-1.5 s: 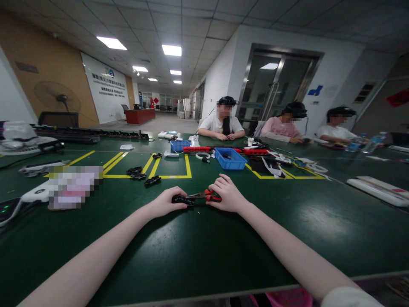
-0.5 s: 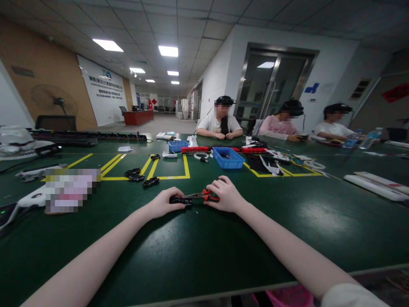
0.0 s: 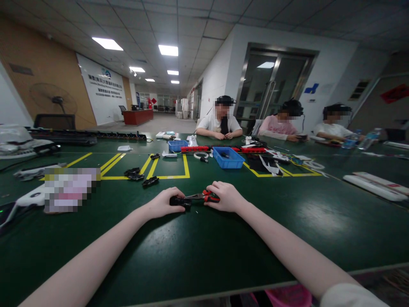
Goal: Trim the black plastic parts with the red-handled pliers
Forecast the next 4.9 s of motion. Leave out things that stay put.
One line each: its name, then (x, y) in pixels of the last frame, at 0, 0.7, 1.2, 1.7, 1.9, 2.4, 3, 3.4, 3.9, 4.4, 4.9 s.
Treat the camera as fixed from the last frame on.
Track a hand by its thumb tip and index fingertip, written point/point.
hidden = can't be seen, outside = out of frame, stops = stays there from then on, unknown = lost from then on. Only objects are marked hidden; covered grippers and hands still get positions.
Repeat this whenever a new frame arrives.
left hand: (184, 209)/(185, 200) (184, 206)/(185, 199) (182, 203)/(187, 195) (178, 202)/(186, 197) (184, 205)/(186, 200) (184, 206)/(185, 201) (184, 207)/(184, 198) (184, 209)/(188, 193) (185, 208)/(188, 196) (184, 207)/(186, 197) (182, 205)/(183, 197)

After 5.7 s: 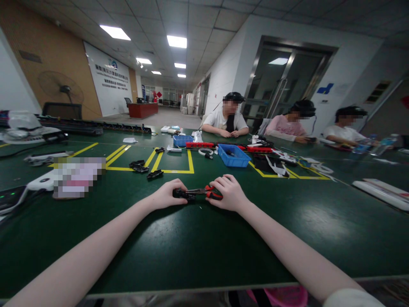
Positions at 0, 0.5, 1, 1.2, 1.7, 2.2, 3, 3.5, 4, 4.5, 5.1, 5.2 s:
left hand: (187, 201)/(187, 194) (187, 201)/(187, 194) (187, 201)/(187, 193) (188, 201)/(188, 194) (186, 191)/(187, 194) (186, 191)/(186, 192) (187, 202)/(192, 193) stops

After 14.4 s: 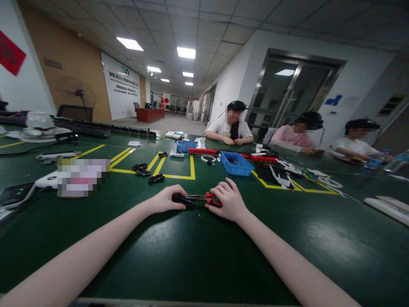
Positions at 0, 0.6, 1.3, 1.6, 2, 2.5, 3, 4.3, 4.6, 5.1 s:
left hand: (186, 207)/(187, 198) (185, 206)/(187, 197) (184, 195)/(187, 196) (186, 195)/(189, 197) (190, 208)/(189, 195) (185, 207)/(189, 199) (185, 206)/(187, 198) (187, 208)/(192, 192) stops

